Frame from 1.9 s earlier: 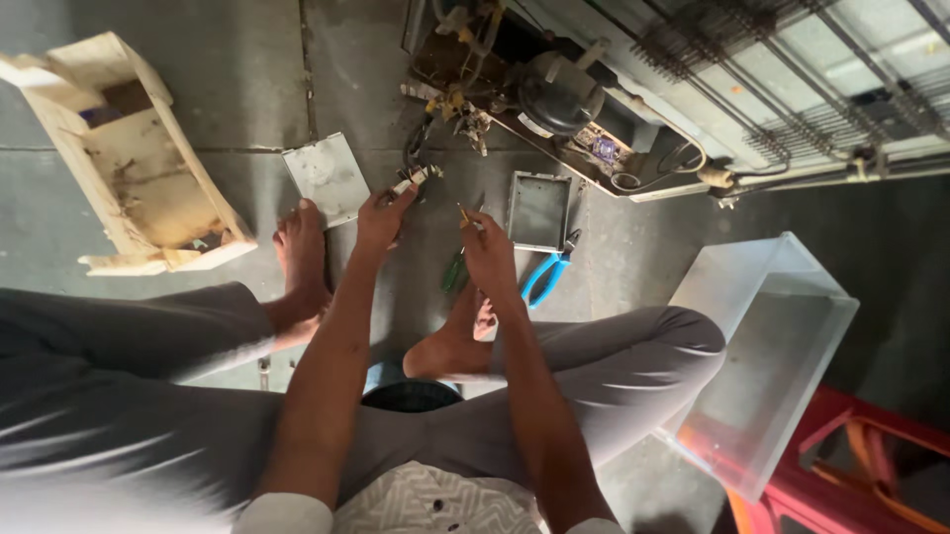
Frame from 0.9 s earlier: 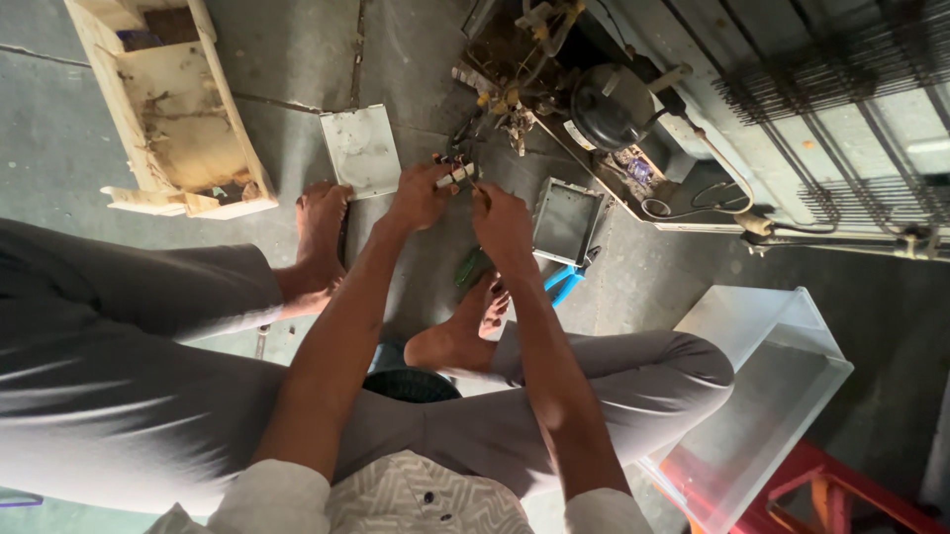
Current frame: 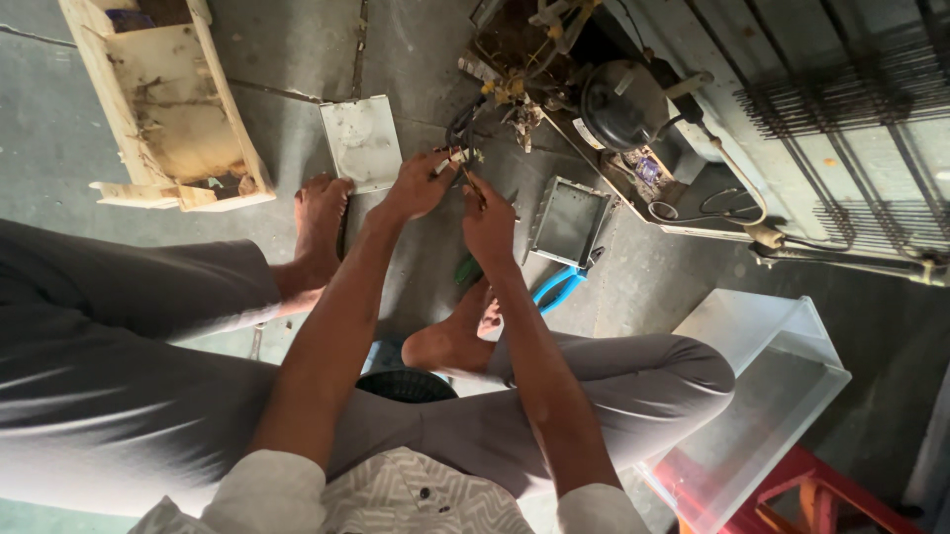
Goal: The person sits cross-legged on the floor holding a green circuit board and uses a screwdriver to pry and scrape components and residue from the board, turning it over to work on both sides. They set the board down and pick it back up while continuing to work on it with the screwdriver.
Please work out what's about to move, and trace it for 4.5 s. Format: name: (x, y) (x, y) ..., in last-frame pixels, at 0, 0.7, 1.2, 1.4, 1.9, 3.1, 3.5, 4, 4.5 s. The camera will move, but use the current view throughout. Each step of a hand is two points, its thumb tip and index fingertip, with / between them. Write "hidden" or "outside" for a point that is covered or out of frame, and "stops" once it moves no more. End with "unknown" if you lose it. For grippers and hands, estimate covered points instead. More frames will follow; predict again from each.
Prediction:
green circuit board: (456, 160) (464, 189) (444, 196) (451, 199) (451, 218) (432, 219) (418, 239) (415, 256) (414, 229)
yellow tester screwdriver: (472, 184) (480, 208) (459, 212) (468, 217) (472, 246) (451, 235) (448, 251) (445, 276) (438, 248)
left hand: (458, 163)/(458, 149) (464, 197)/(463, 177) (450, 204)/(449, 184) (453, 208)/(453, 184) (455, 234)/(452, 212) (440, 236)/(432, 210) (428, 257)/(418, 229) (412, 277)/(412, 257) (419, 252)/(424, 228)
right hand: (468, 191)/(471, 177) (480, 212)/(477, 201) (465, 220)/(457, 206) (467, 223)/(467, 212) (471, 248)/(465, 230) (450, 235)/(448, 228) (440, 251)/(445, 245) (439, 280)/(438, 274) (434, 257)/(431, 240)

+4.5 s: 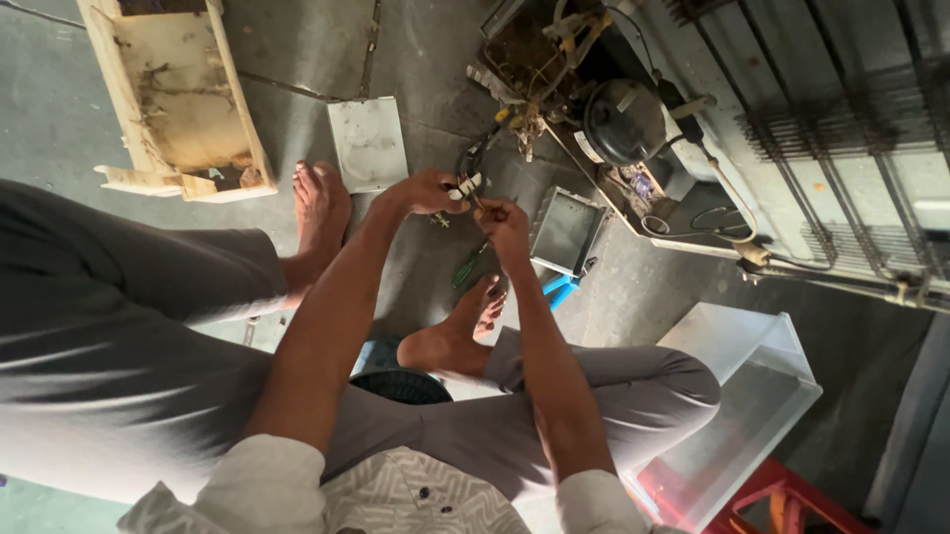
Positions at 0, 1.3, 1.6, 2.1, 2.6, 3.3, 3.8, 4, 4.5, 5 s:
green circuit board: (462, 190) (495, 256) (501, 259) (493, 236) (486, 240) (481, 241) (476, 247) (470, 246) (463, 242) (467, 253)
yellow tester screwdriver: (484, 209) (528, 270) (535, 267) (519, 246) (512, 251) (506, 240) (495, 232) (495, 235) (496, 243) (496, 252)
black wire bundle with white connectors: (473, 153) (473, 153) (473, 153) (473, 153) (473, 153) (473, 153) (485, 190) (483, 186) (479, 177) (490, 178)
left hand: (468, 210)/(469, 191) (490, 276)/(494, 242) (501, 278)/(507, 242) (496, 256)/(497, 219) (487, 260)/(489, 221) (486, 265)/(487, 227) (481, 273)/(479, 231) (476, 272)/(473, 230) (469, 268)/(466, 226) (474, 278)/(471, 234)
right hand: (479, 217)/(477, 201) (527, 272)/(526, 263) (532, 271)/(530, 264) (516, 246)/(516, 235) (508, 249)/(506, 241) (503, 243)/(505, 238) (500, 241)/(497, 235) (491, 236)/(494, 228) (478, 226)/(487, 213) (489, 255)/(489, 247)

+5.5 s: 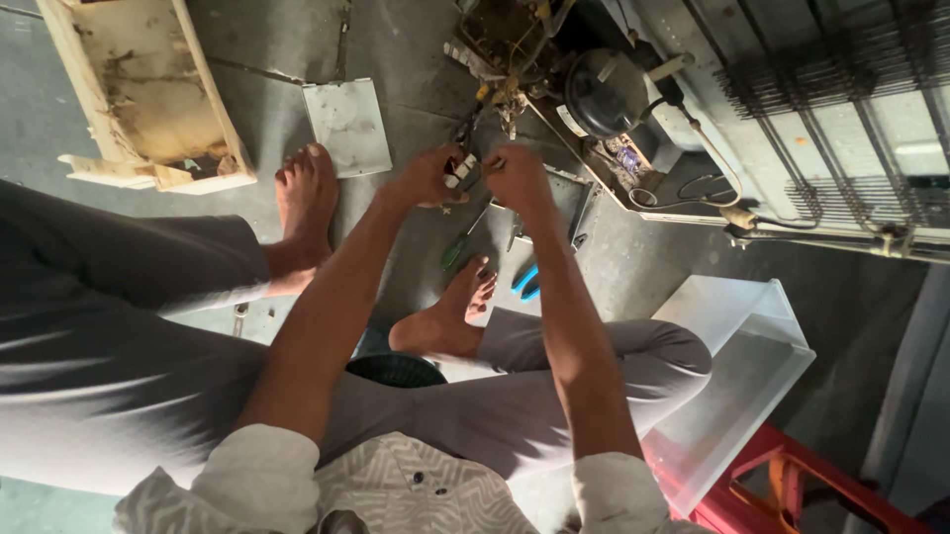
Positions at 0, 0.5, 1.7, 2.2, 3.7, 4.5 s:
green circuit board: (463, 172) (468, 151) (497, 188) (503, 204) (499, 211) (487, 261)
yellow tester screwdriver: (491, 166) (496, 150) (527, 187) (535, 206) (549, 165) (558, 254)
black wire bundle with white connectors: (466, 128) (466, 128) (466, 128) (466, 128) (511, 134) (555, 190)
left hand: (473, 199)/(468, 158) (478, 178)/(472, 136) (512, 216)/(483, 155) (520, 229)/(470, 192) (507, 250)/(478, 190) (498, 301)/(463, 237)
right hand: (490, 165)/(483, 157) (485, 145)/(484, 141) (518, 187)/(518, 185) (535, 206)/(538, 198) (542, 165)/(539, 164) (545, 254)/(555, 243)

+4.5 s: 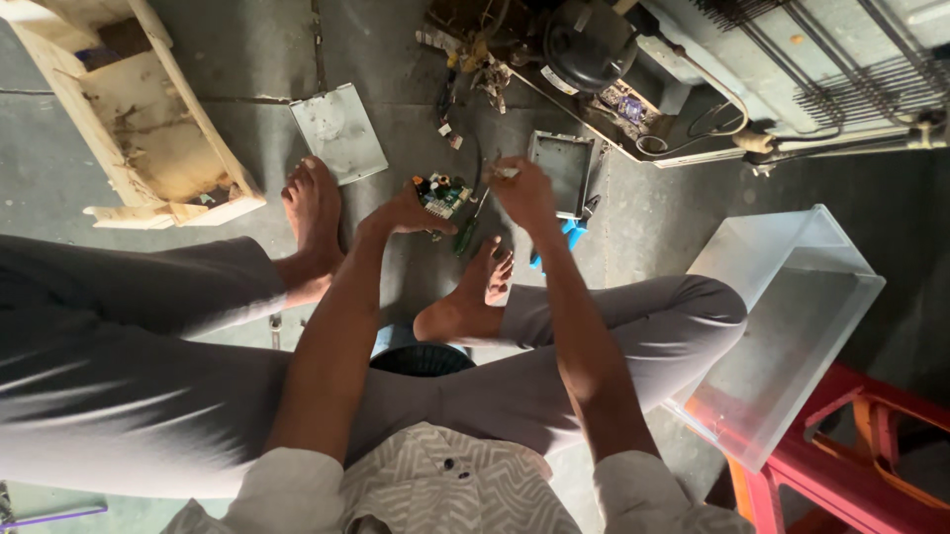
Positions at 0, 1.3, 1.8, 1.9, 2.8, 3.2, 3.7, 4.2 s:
green circuit board: (442, 197) (471, 194) (469, 197) (468, 196) (473, 193) (476, 200) (495, 208) (485, 189)
yellow tester screwdriver: (502, 174) (523, 172) (556, 162) (541, 173) (533, 174) (537, 166) (534, 168) (564, 151)
left hand: (455, 232)/(420, 181) (474, 222)/(445, 172) (473, 227)/(442, 177) (474, 225)/(441, 176) (479, 223)/(446, 174) (478, 228)/(454, 178) (488, 235)/(478, 184) (500, 219)/(468, 177)
right hand: (487, 175)/(499, 164) (499, 188)/(495, 173) (547, 166)/(548, 146) (520, 171)/(522, 166) (511, 190)/(516, 184) (522, 173)/(522, 173) (514, 184)/(522, 181) (553, 161)/(551, 148)

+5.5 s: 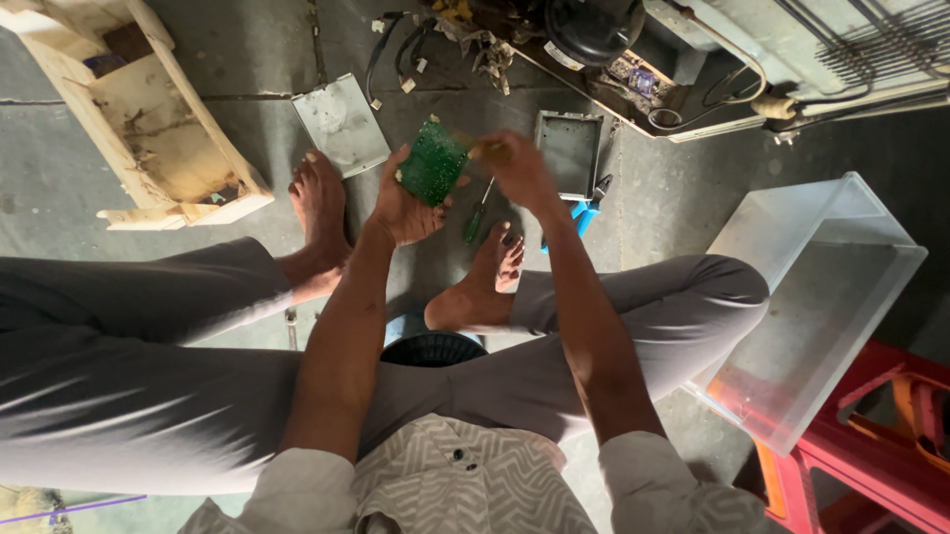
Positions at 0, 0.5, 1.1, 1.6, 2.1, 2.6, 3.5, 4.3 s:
green circuit board: (433, 163) (437, 171) (443, 176) (452, 181) (455, 182) (449, 181) (448, 187) (526, 62)
yellow tester screwdriver: (487, 148) (448, 158) (471, 156) (475, 164) (515, 129) (511, 146) (469, 178) (574, 150)
left hand: (401, 143)/(457, 173) (398, 142)/(461, 186) (410, 145)/(458, 190) (425, 149)/(471, 196) (428, 150)/(476, 193) (416, 151)/(477, 204) (429, 161)/(459, 205) (546, 140)/(486, 11)
right hand: (483, 158)/(484, 147) (461, 166)/(460, 161) (463, 160)/(471, 152) (471, 173)/(476, 165) (505, 125)/(514, 123) (511, 146)/(516, 142) (472, 189)/(472, 174) (574, 163)/(553, 145)

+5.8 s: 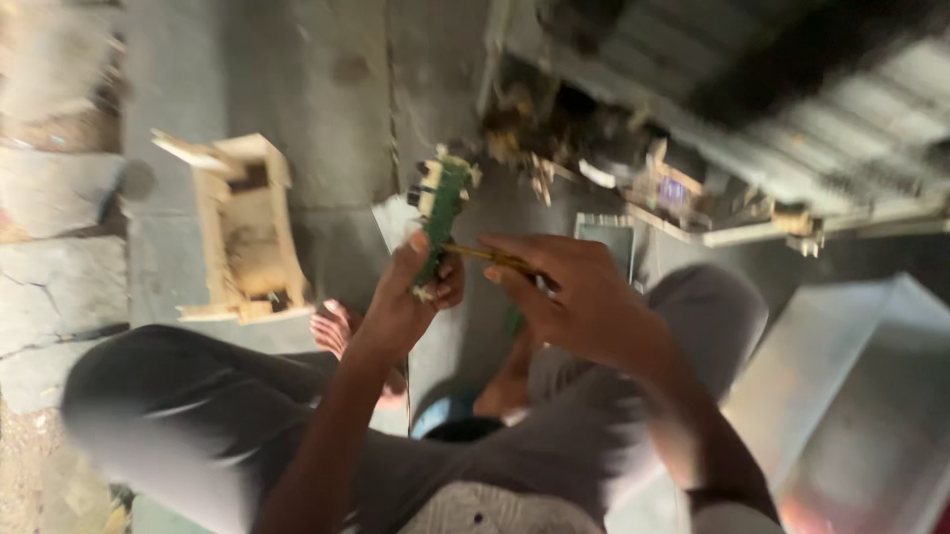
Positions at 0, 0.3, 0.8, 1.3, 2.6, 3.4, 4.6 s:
green circuit board: (442, 215) (409, 150) (321, 186) (291, 145) (288, 152) (256, 186) (246, 211)
yellow tester screwdriver: (502, 261) (458, 165) (381, 215) (343, 170) (279, 187) (247, 224) (235, 248)
left hand: (408, 231)/(445, 250) (352, 125)/(429, 162) (254, 132)/(344, 218) (231, 109)/(309, 169) (257, 153)/(317, 172) (212, 194)/(300, 176) (198, 210)/(277, 215)
right hand: (491, 274)/(482, 236) (458, 192)/(452, 154) (352, 228)/(363, 192) (330, 192)/(332, 157) (282, 207)/(278, 174) (294, 260)/(240, 216) (260, 280)/(231, 237)

